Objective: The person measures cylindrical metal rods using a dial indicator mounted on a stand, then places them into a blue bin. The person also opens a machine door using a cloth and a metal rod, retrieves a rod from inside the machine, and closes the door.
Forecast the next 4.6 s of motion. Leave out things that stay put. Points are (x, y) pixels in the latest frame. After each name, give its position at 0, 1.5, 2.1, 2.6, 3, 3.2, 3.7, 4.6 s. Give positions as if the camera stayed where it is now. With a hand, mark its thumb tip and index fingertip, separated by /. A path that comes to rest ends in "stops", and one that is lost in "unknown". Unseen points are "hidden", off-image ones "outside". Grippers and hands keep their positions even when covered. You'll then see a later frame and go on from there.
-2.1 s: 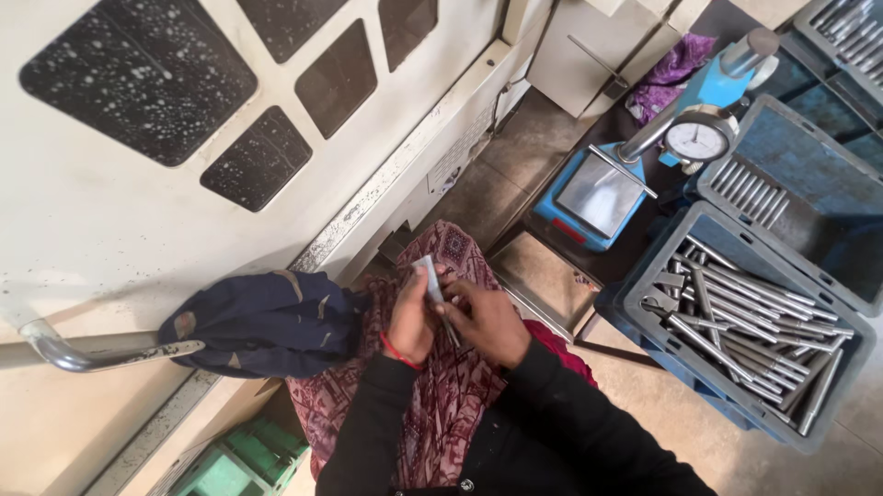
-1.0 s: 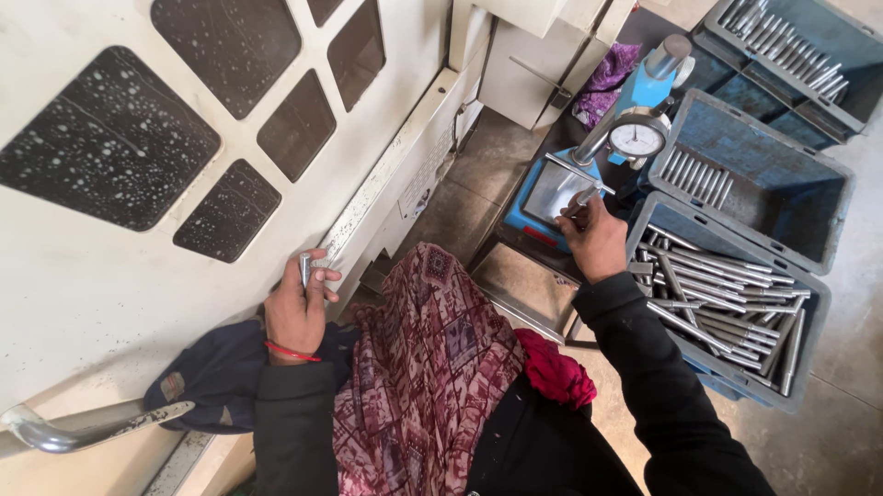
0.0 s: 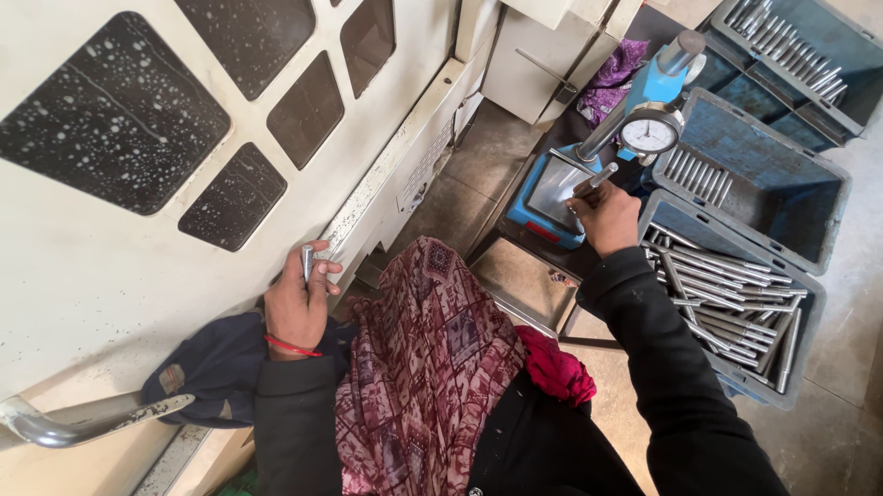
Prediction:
steel rod: (595, 183) (597, 205) (590, 203) (592, 201) (597, 194) (602, 186) stops
right hand: (570, 202)/(580, 195) (598, 206)/(609, 200) (570, 214)/(581, 203) (566, 219)/(577, 213) (571, 211)/(584, 206) (574, 206)/(587, 202) unknown

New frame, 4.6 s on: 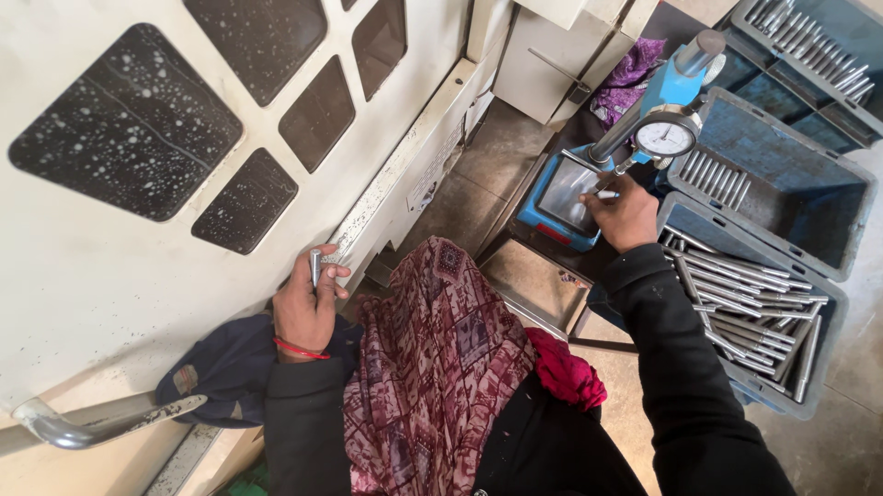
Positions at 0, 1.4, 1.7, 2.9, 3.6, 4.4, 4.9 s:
steel rod: (316, 269) (412, 347) (430, 338) (677, 267) (699, 267) (438, 352) (410, 379)
steel rod: (611, 176) (427, 339) (436, 321) (689, 261) (709, 263) (456, 343) (436, 352)
flat metal snap gauge: hidden (655, 292) (655, 292) (655, 292) (676, 278) (425, 374) (423, 377)
left hand: (328, 265)/(330, 248) (393, 307)/(418, 297) (430, 314)/(447, 306) (490, 354)/(490, 329) (476, 357)/(479, 333) (399, 343)/(418, 345) (380, 350)/(405, 353)
right hand: (584, 196)/(601, 178) (429, 344)/(412, 333) (446, 355)/(445, 305) (662, 289)/(695, 275) (698, 277)/(713, 275) (455, 366)/(450, 337) (437, 382)/(429, 369)

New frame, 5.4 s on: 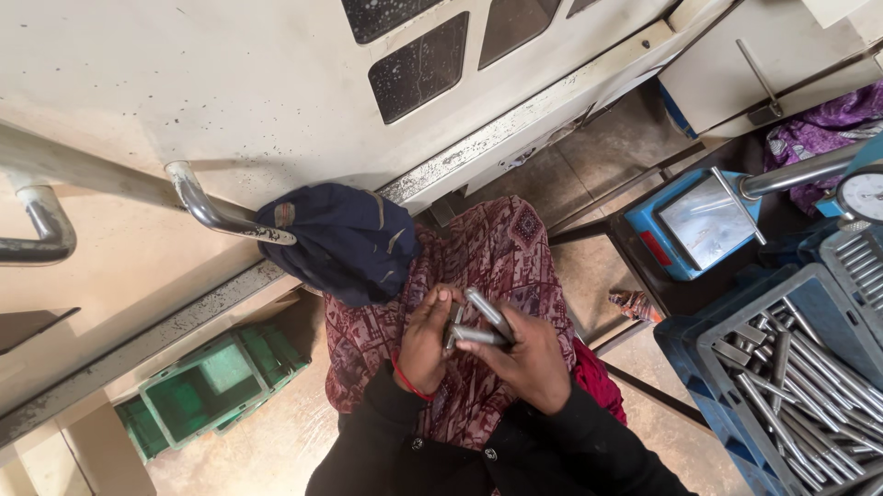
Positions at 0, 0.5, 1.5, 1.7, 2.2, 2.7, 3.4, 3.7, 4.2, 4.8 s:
steel rod: (479, 335) (445, 325) (441, 328) (460, 333) (447, 320) (435, 328) (435, 327) (431, 326) (436, 313) (440, 332)
steel rod: (490, 314) (475, 310) (469, 316) (476, 317) (464, 314) (469, 317) (469, 316) stops
flat metal snap gauge: (453, 328) (455, 329) (448, 334) (451, 323) (441, 331) (445, 333) (440, 331) (441, 332) (430, 327) (443, 325)
left hand: (445, 289)/(466, 300) (444, 292)/(464, 301) (435, 291)/(455, 309) (436, 290)/(456, 308) (424, 288)/(447, 302) (431, 292)/(451, 307) (422, 288)/(444, 307) (428, 292)/(449, 310) (414, 284)/(436, 298) (427, 288)/(446, 307)
right hand: (463, 346)/(481, 330) (463, 337)/(468, 332) (458, 339)/(463, 335) (448, 352)/(451, 327) (461, 333)/(455, 300) (453, 337)/(466, 330) (453, 341)/(457, 330) (450, 340)/(460, 336) (454, 335)/(449, 302) (442, 358)/(450, 332)

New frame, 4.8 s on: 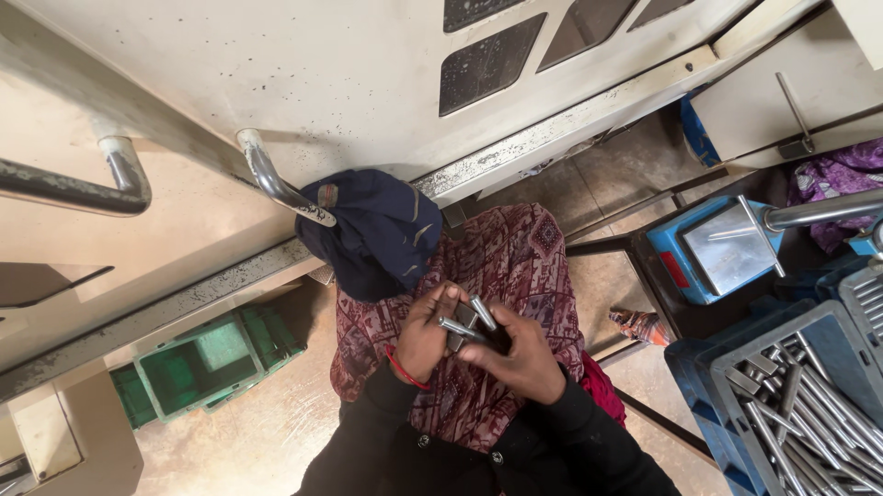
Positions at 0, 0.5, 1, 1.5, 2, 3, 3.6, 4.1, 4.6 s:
steel rod: (462, 331) (461, 316) (464, 329) (466, 312) (465, 314) (678, 348) (787, 382) (816, 381) (798, 367)
steel rod: (486, 316) (488, 316) (489, 318) (479, 309) (492, 312) (689, 354) (796, 393) (817, 394) (804, 381)
flat metal snap gauge: (459, 325) (448, 327) (463, 323) (455, 335) (435, 325) (467, 336) (470, 332) (472, 344) (468, 343)
left hand: (452, 287)/(468, 307) (440, 283)/(460, 298) (452, 286)/(467, 307) (466, 309)/(465, 320) (425, 284)/(446, 298) (466, 296)/(475, 316) (473, 293)/(480, 315) (474, 306)/(480, 324) (471, 308)/(477, 326)
right hand: (462, 356)/(471, 332) (477, 339)/(473, 312) (459, 363)/(470, 335) (486, 341)/(470, 299) (485, 335)/(476, 316) (673, 350)/(658, 336) (789, 373)/(796, 363) (811, 377)/(811, 368) (803, 384)/(811, 366)

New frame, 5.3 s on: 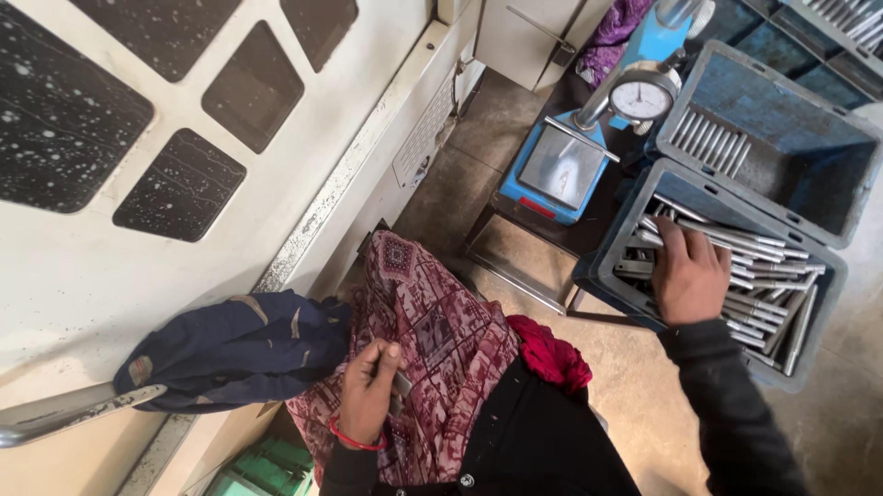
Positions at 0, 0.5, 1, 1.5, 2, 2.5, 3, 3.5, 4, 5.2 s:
steel rod: (654, 237) (448, 353) (423, 378) (428, 312) (418, 327) (562, 239) (762, 174) (706, 126) (715, 112) hidden
steel rod: (660, 226) (462, 357) (436, 371) (440, 316) (427, 325) (569, 248) (769, 183) (714, 132) (724, 119) hidden
flat metal snap gauge: (397, 386) (444, 406) (419, 419) (396, 420) (413, 413) (404, 412) (419, 397) (418, 390) (419, 381) hidden
left hand: (391, 345)/(400, 362) (455, 370)/(449, 328) (426, 384)/(423, 352) (385, 382)/(381, 346) (405, 373)/(398, 336) (391, 368)/(394, 339) (409, 347)/(413, 331) (408, 345)/(413, 328) (410, 342)/(416, 323) (308, 353)/(307, 339)
right hand: (665, 251)/(657, 221) (443, 365)/(428, 337) (410, 382)/(396, 361) (440, 296)/(425, 295) (434, 302)/(415, 305) (561, 235)/(557, 230) (731, 175)/(734, 179) (699, 124)/(704, 117) (741, 122)/(738, 122) (517, 266)/(506, 238)

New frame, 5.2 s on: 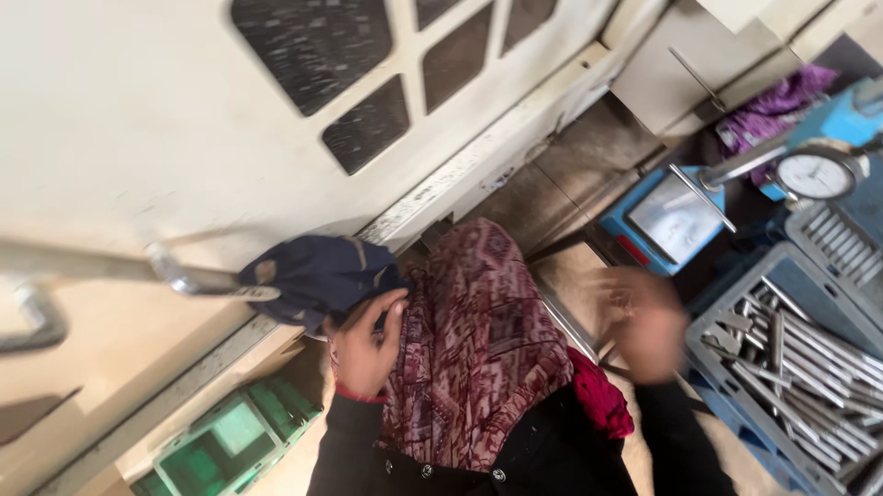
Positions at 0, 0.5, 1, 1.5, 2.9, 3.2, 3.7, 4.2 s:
navy blue cloth: (320, 280) (342, 297) (327, 312) (314, 330) (250, 299) (270, 290) (140, 301) (199, 280)
left hand: (398, 307)/(400, 295) (363, 369)/(368, 365) (426, 449)/(449, 444) (294, 356)/(314, 360) (291, 299)/(252, 278) (267, 310)/(240, 286) (123, 321)/(66, 333) (262, 288)/(229, 263)
right hand: (606, 305)/(606, 275) (409, 317)/(391, 297) (406, 381)/(412, 368) (399, 399)/(379, 386) (289, 258)/(256, 253) (341, 252)/(306, 247) (268, 225)/(214, 234) (184, 252)/(97, 239)

